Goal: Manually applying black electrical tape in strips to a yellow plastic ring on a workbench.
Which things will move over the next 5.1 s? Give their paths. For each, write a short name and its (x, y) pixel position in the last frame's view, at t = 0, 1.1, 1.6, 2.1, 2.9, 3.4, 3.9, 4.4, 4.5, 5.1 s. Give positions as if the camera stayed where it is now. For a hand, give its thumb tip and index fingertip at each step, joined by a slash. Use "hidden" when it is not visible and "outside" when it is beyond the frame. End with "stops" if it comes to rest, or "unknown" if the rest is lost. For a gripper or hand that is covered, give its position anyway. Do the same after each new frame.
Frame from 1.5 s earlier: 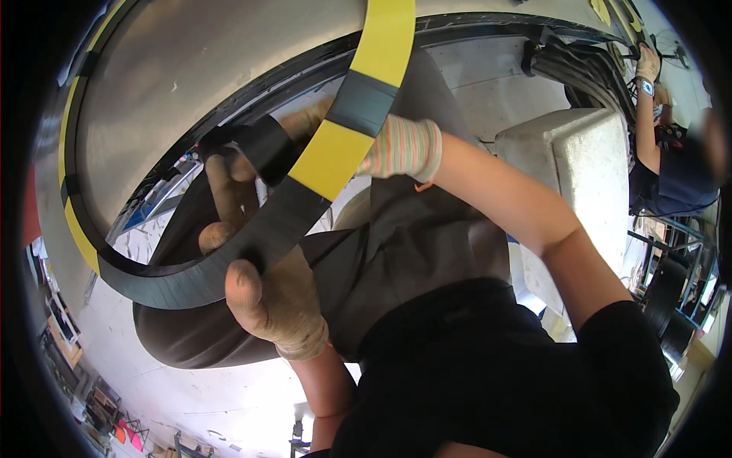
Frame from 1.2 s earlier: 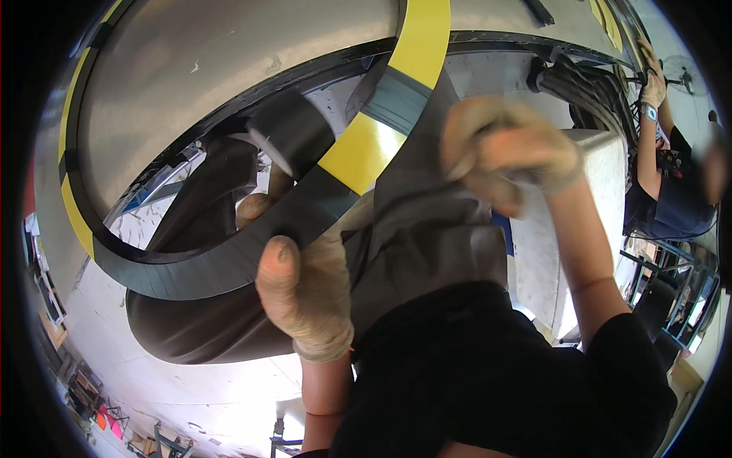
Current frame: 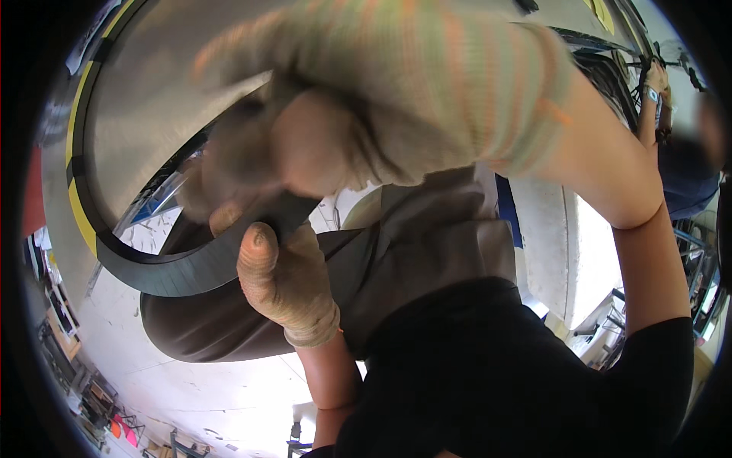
yellow plastic ring partly wrapped in black tape: (212, 266) (288, 196) (310, 182) (295, 176) (194, 283) (308, 186) (174, 286) (285, 191) (285, 195) (279, 187)
roll of black electrical tape: hidden (379, 233) (276, 136) (357, 243) (237, 139) (269, 144) (220, 146) (256, 147) (253, 150) (350, 228)
left hand: (238, 236)/(240, 184) (243, 244)/(231, 200) (257, 240)/(255, 184) (242, 243)/(230, 196) (252, 234)/(239, 182) (256, 260)/(241, 198) (229, 243)/(230, 186) (230, 249)/(234, 196) (229, 247)/(234, 195) (217, 257)/(215, 200)
right hand: (328, 166)/(289, 140) (375, 207)/(361, 207) (421, 145)/(370, 147) (363, 282)/(363, 270) (303, 150)/(332, 118) (342, 169)/(300, 132) (243, 227)/(239, 191) (332, 171)/(294, 148) (372, 160)/(342, 170) (339, 227)/(345, 245)

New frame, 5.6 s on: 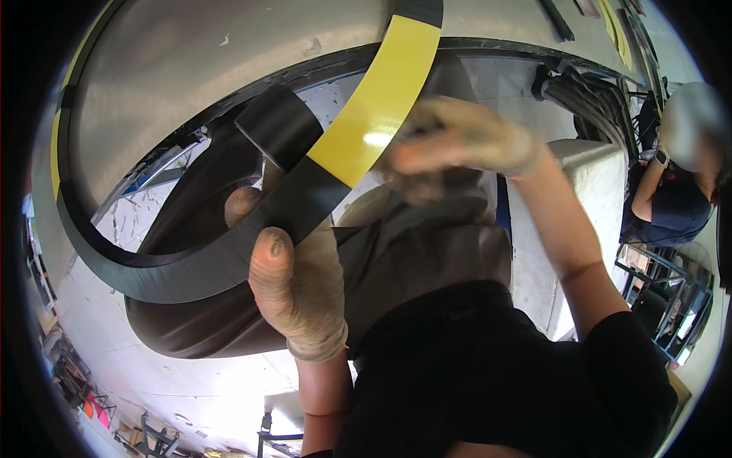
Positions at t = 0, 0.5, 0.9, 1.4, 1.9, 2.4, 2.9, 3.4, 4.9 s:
yellow plastic ring partly wrapped in black tape: (315, 190) (289, 188) (303, 198) (272, 195) (294, 189) (377, 230) (244, 252) (351, 199) (239, 246)
roll of black electrical tape: (279, 127) (355, 242) (268, 138) (315, 250) (257, 128) (335, 182) (320, 157) (322, 135) (330, 117)
left hand: (262, 250)/(248, 172) (228, 240)/(230, 180) (245, 257)/(245, 204) (232, 245)/(208, 184) (230, 245)/(227, 187) (345, 255)/(314, 214) (284, 231)/(271, 174) (306, 239)/(277, 175) (286, 221)/(274, 161)
right hand: (424, 151)/(374, 139) (356, 290)/(374, 291) (390, 158)/(337, 136) (350, 284)/(340, 253) (372, 141)/(310, 98) (445, 160)/(400, 136) (343, 104)/(300, 176) (357, 193)/(336, 153) (432, 46)/(322, 69)

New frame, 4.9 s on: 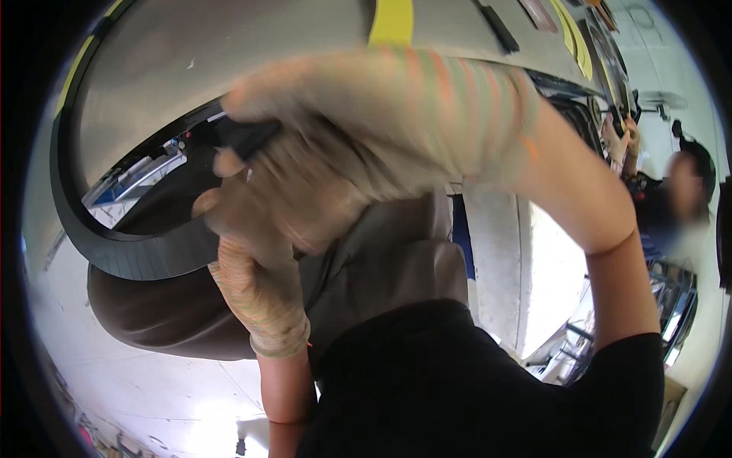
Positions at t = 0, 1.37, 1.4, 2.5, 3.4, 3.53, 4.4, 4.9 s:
yellow plastic ring partly wrapped in black tape: (183, 250) (273, 194) (270, 193) (260, 198) (250, 187) (256, 192) (260, 186) (269, 202)
roll of black electrical tape: (246, 134) (242, 142) (237, 138) (245, 132) (309, 242) (246, 174) (325, 255) (239, 155)
left hand: (219, 227)/(218, 179) (226, 233)/(214, 178) (221, 235)/(214, 183) (205, 247)/(198, 197) (172, 257)/(167, 203) (172, 274)/(170, 226) (198, 238)/(196, 189) (205, 258)/(199, 211)
right hand: (317, 68)/(247, 97) (278, 179)/(262, 135) (274, 175)/(258, 132) (325, 165)/(299, 144) (320, 255)/(310, 276) (270, 218)/(269, 204) (315, 284)/(318, 280) (395, 150)/(350, 148)

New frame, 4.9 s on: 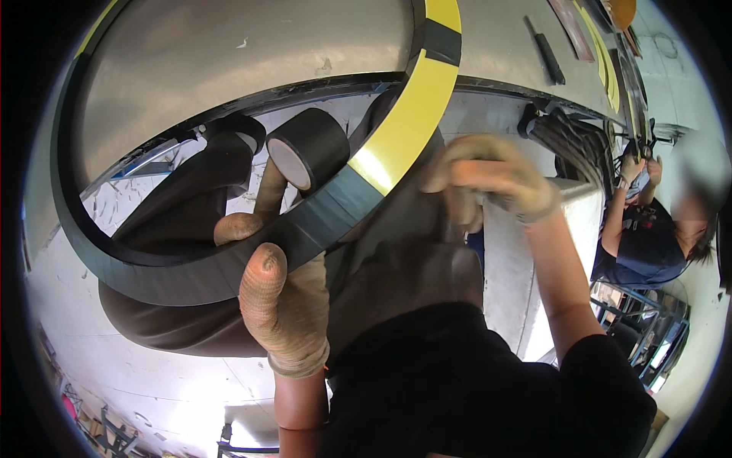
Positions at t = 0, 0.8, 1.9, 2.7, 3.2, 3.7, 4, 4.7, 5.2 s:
yellow plastic ring partly wrapped in black tape: (337, 206) (314, 196) (302, 207) (301, 201) (251, 216) (285, 204) (281, 214) (291, 204) (254, 214)
roll of black electrical tape: (308, 149) (288, 136) (275, 142) (278, 131) (260, 145) (258, 151) (248, 162) (262, 139) (256, 157)
left hand: (263, 261)/(250, 203) (234, 270)/(231, 197) (233, 253)/(238, 202) (224, 277)/(227, 205) (258, 229)/(273, 169) (230, 254)/(231, 203) (229, 257)/(227, 209) (229, 270)/(230, 209) (252, 234)/(258, 176)
right hand: (464, 169)/(413, 155) (319, 172)/(292, 160) (385, 162)/(339, 142) (318, 185)/(297, 142) (327, 120)/(280, 146) (290, 213)/(286, 183) (446, 185)/(374, 173) (306, 186)/(302, 161) (409, 218)/(347, 143)

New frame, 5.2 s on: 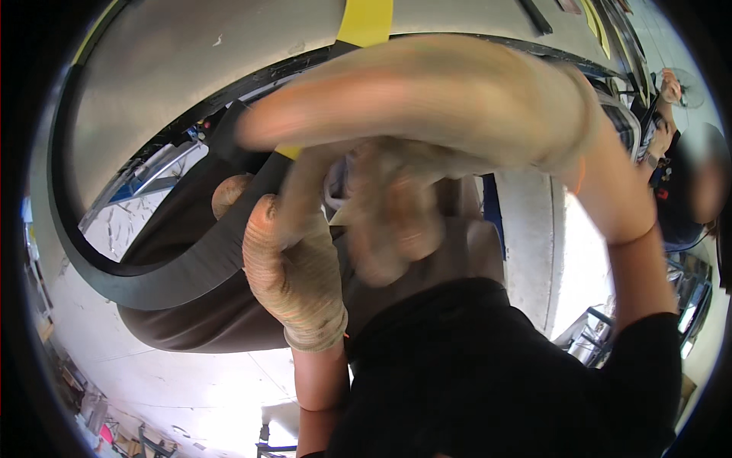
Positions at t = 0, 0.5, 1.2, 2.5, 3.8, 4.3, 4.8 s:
yellow plastic ring partly wrapped in black tape: (252, 200) (193, 269) (283, 198) (272, 199) (287, 173) (318, 175) (309, 186)
roll of black electrical tape: (232, 135) (205, 142) (257, 140) (235, 142) (252, 126) (270, 140) (260, 147)
left hand: (250, 218)/(253, 165) (219, 245)/(227, 181) (249, 248)/(227, 195) (243, 245)/(228, 189) (255, 217)/(253, 163) (258, 239)/(249, 177) (278, 253)/(237, 179)
right hand: (394, 175)/(317, 108) (278, 181)/(239, 108) (289, 165)/(271, 141) (451, 83)/(387, 125) (373, 112)/(330, 70) (391, 115)/(391, 167) (344, 183)/(322, 130)

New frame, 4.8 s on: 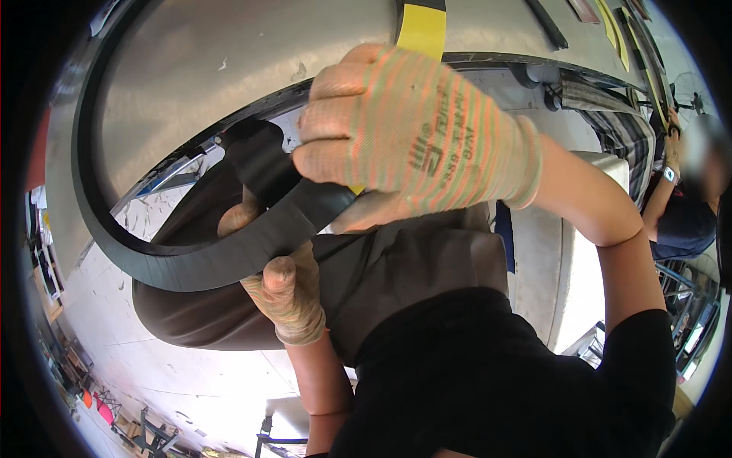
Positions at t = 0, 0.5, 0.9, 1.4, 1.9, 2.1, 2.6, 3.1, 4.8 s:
yellow plastic ring partly wrapped in black tape: (309, 208) (311, 210) (316, 207) (217, 261) (302, 216) (312, 209) (209, 261) (289, 224) (209, 274)
roll of black electrical tape: (263, 169) (261, 170) (262, 170) (269, 167) (307, 163) (291, 147) (274, 179) (276, 164) (261, 189)
left hand: (277, 272)/(244, 196) (273, 274)/(246, 202) (274, 273)/(242, 197) (287, 257)/(256, 194) (278, 278)/(246, 188) (270, 258)/(254, 196) (251, 241)/(254, 180) (233, 271)/(228, 217) (252, 245)/(244, 185)
right hand: (342, 206)/(320, 155) (342, 217)/(314, 169) (351, 213)/(312, 163) (312, 157)/(289, 143) (338, 225)/(320, 183) (344, 184)/(315, 141) (305, 172)/(259, 117) (307, 210)/(282, 176) (300, 193)/(253, 142)

